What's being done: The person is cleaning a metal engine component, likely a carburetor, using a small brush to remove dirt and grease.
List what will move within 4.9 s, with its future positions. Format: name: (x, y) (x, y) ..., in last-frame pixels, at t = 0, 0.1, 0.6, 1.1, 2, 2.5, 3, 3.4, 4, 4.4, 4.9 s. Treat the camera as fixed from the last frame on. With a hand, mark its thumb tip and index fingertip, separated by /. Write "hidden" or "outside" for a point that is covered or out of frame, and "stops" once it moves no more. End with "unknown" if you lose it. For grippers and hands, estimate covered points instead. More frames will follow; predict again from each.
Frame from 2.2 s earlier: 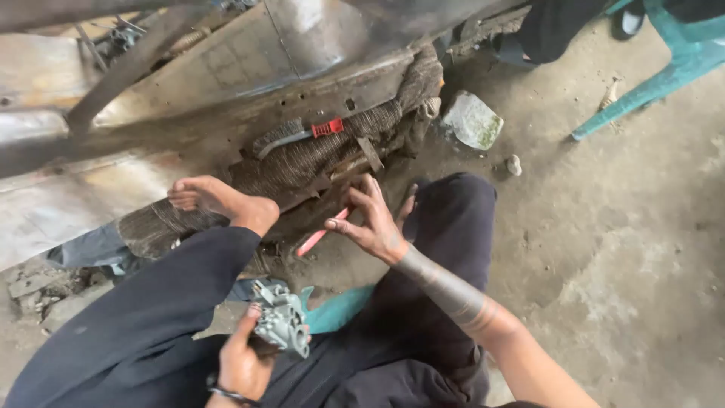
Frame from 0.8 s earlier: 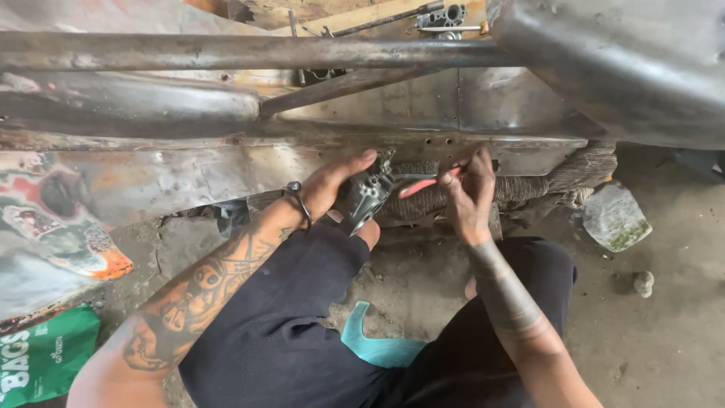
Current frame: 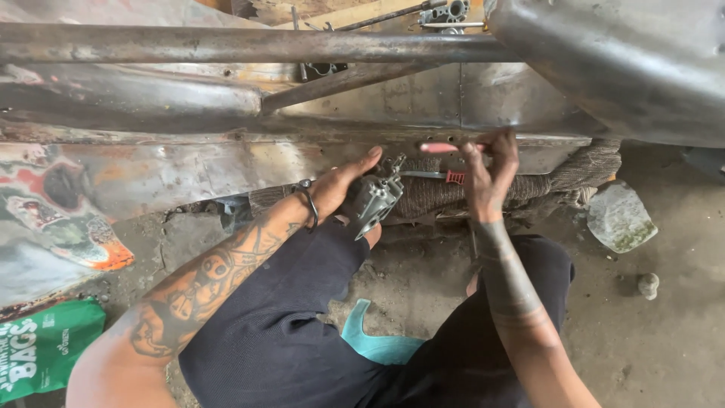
gray metal carburetor: (376, 199) (378, 199) (380, 202) (380, 200) (385, 208) stops
small pink-red brush: (453, 148) (441, 170) (435, 168) (437, 174) (455, 180) (435, 191) (436, 187) (434, 193) (434, 192) (429, 194) (424, 201)
left hand: (392, 157)/(395, 169) (392, 158)/(394, 170) (401, 213)/(385, 184) (401, 220)/(379, 172) (391, 229)/(396, 171) (404, 226)/(397, 168) (403, 223)/(392, 170) (403, 224)/(393, 172) (399, 225)/(388, 173) stops
right hand: (470, 142)/(472, 146) (457, 163)/(466, 161) (447, 161)/(452, 156) (446, 165)/(456, 161) (463, 176)/(478, 170) (442, 184)/(448, 180) (443, 181)/(449, 179) (446, 186)/(451, 184) (445, 186)/(452, 182) (439, 188)/(449, 183) (438, 193)/(450, 187)

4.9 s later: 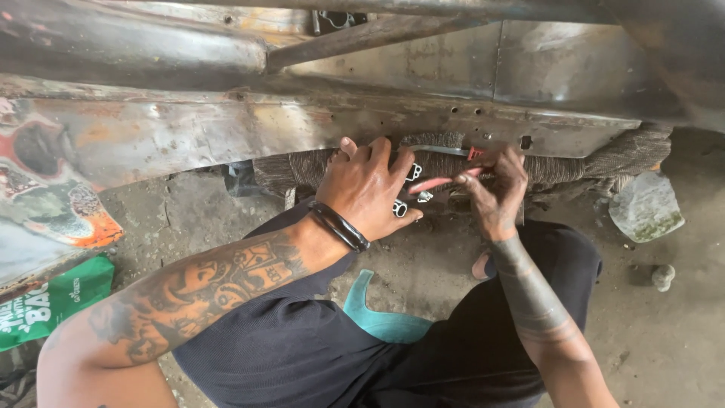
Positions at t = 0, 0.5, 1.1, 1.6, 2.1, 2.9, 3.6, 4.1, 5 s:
gray metal carburetor: (408, 189) (410, 193) (418, 194) (420, 199) (425, 221) (424, 227) (423, 253) (431, 260) (425, 254)
small pink-red brush: (444, 181) (451, 177) (470, 164) (476, 158) (456, 194) (460, 223) (452, 187) (442, 189) (447, 217)
left hand: (410, 210)/(403, 154) (415, 216)/(410, 155) (432, 224)/(423, 158) (428, 226)/(433, 166) (420, 223)/(438, 232) (420, 226)/(437, 245) (430, 265)/(442, 285) (431, 284)/(447, 298) (424, 284)/(444, 286)
right hand: (461, 175)/(473, 168) (471, 171)/(475, 164) (484, 159)/(491, 155) (484, 150)/(484, 154) (469, 181)/(468, 186) (472, 212)/(475, 200) (466, 177)/(468, 186) (452, 179)/(460, 181) (458, 203)/(467, 199)

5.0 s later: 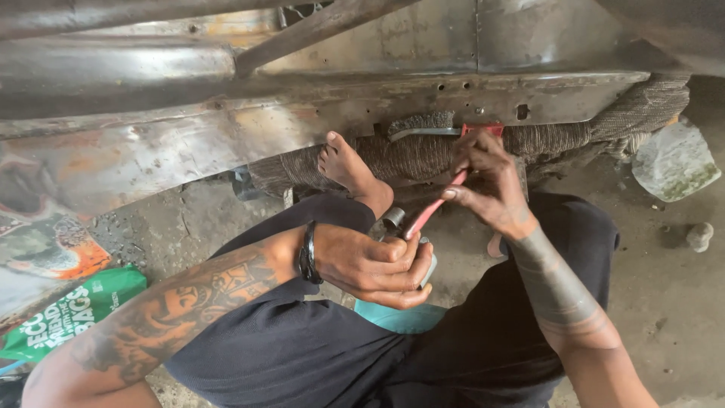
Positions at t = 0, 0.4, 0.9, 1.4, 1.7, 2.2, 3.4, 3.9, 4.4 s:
gray metal carburetor: (408, 249) (411, 243) (410, 247) (397, 200) (367, 172) stops
small pink-red brush: (436, 205) (442, 165) (431, 175) (451, 192) (423, 179) (435, 152) (422, 170) (416, 170) (427, 168)
left hand: (409, 281)/(430, 281) (412, 277)/(435, 275) (411, 279)/(433, 281) (410, 235)/(402, 151) (344, 145)/(368, 153) (342, 134)/(370, 148) (343, 133)/(361, 143) (349, 135)/(363, 136) (352, 136)/(365, 148)
right hand: (445, 190)/(457, 183) (457, 152)/(466, 156) (443, 164)/(453, 168) (468, 174)/(448, 179) (442, 167)/(441, 169) (451, 148)/(455, 148) (436, 159)/(440, 168) (430, 162)/(435, 167) (443, 150)/(447, 150)

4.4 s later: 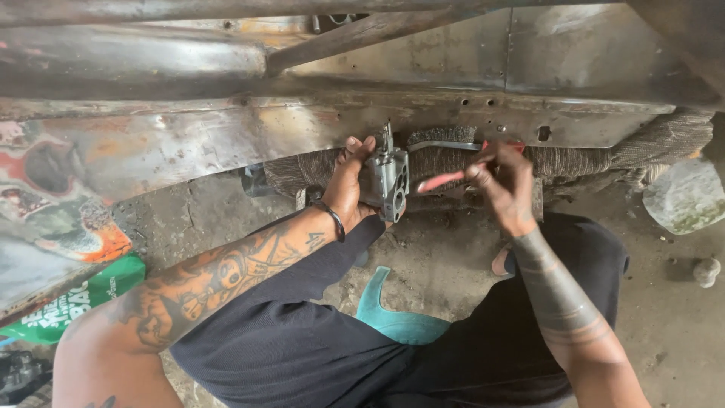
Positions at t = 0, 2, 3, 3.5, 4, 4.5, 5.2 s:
gray metal carburetor: (387, 177) hidden outside (401, 332) outside (363, 358) (404, 336)
small pink-red brush: (449, 178) (503, 320) (491, 332) (472, 357) (488, 355) (423, 367) (440, 333)
right hand: (467, 161)/(471, 162) (514, 328)/(507, 334) (499, 340)/(476, 332) (475, 371)/(469, 357) (495, 362)/(485, 359) (424, 379)/(431, 367) (444, 338)/(450, 338)

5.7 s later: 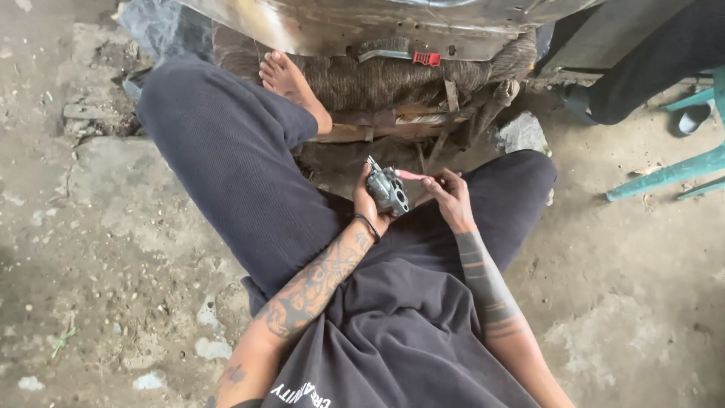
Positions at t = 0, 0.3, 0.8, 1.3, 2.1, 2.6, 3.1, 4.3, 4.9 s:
gray metal carburetor: (386, 189) (387, 186) (385, 189) (379, 184) (376, 184) (376, 185) (375, 184) (372, 173) (373, 177)
small pink-red brush: (416, 177) (418, 177) (415, 172) (411, 170) (410, 173) (402, 183) (404, 175) stops
left hand: (368, 161)/(389, 176) (365, 162)/(388, 173) (368, 162)/(388, 178) (355, 162)/(379, 173) (353, 165)/(377, 176) (353, 163)/(376, 174) (352, 161)/(374, 174) (356, 151)/(369, 162) (355, 153)/(370, 166)
right hand: (426, 178)/(427, 182) (427, 178)/(433, 187) (427, 176)/(426, 180) (423, 173)/(425, 181) (420, 175)/(425, 180) (411, 184)/(417, 186) (417, 178)/(420, 183) stops

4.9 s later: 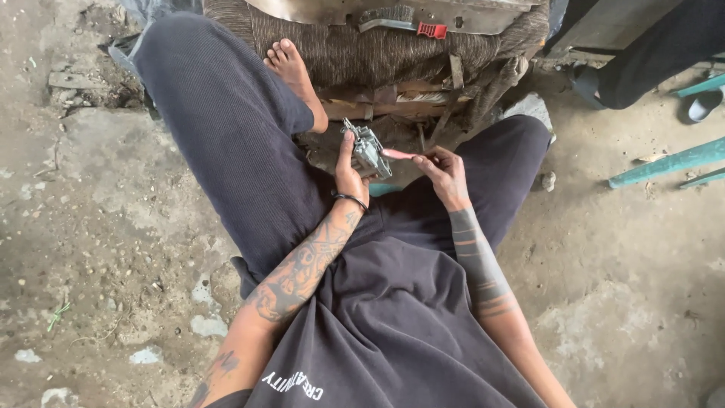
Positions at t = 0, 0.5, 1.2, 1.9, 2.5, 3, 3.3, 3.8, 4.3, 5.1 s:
gray metal carburetor: (368, 153) (365, 150) (353, 148) (367, 151) (367, 151) (367, 151) (368, 153) (370, 154) (375, 157) (367, 153)
small pink-red brush: (404, 156) (425, 133) (405, 149) (404, 154) (399, 158) (400, 159) (405, 146) (408, 145) (408, 148) (407, 151)
left hand: (350, 127)/(366, 142) (346, 125)/(360, 137) (328, 133)/(336, 128) (347, 126)/(361, 137) (348, 128)/(362, 139) (345, 126)/(363, 141) (345, 126)/(363, 136) (346, 127)/(365, 137) (357, 132)/(375, 143) (343, 129)/(361, 144)
right hand: (415, 157)/(418, 163) (434, 140)/(427, 153) (419, 146)/(425, 150) (411, 155)/(415, 157) (410, 160)/(414, 161) (410, 157)/(415, 156) (417, 147)/(421, 150) stops

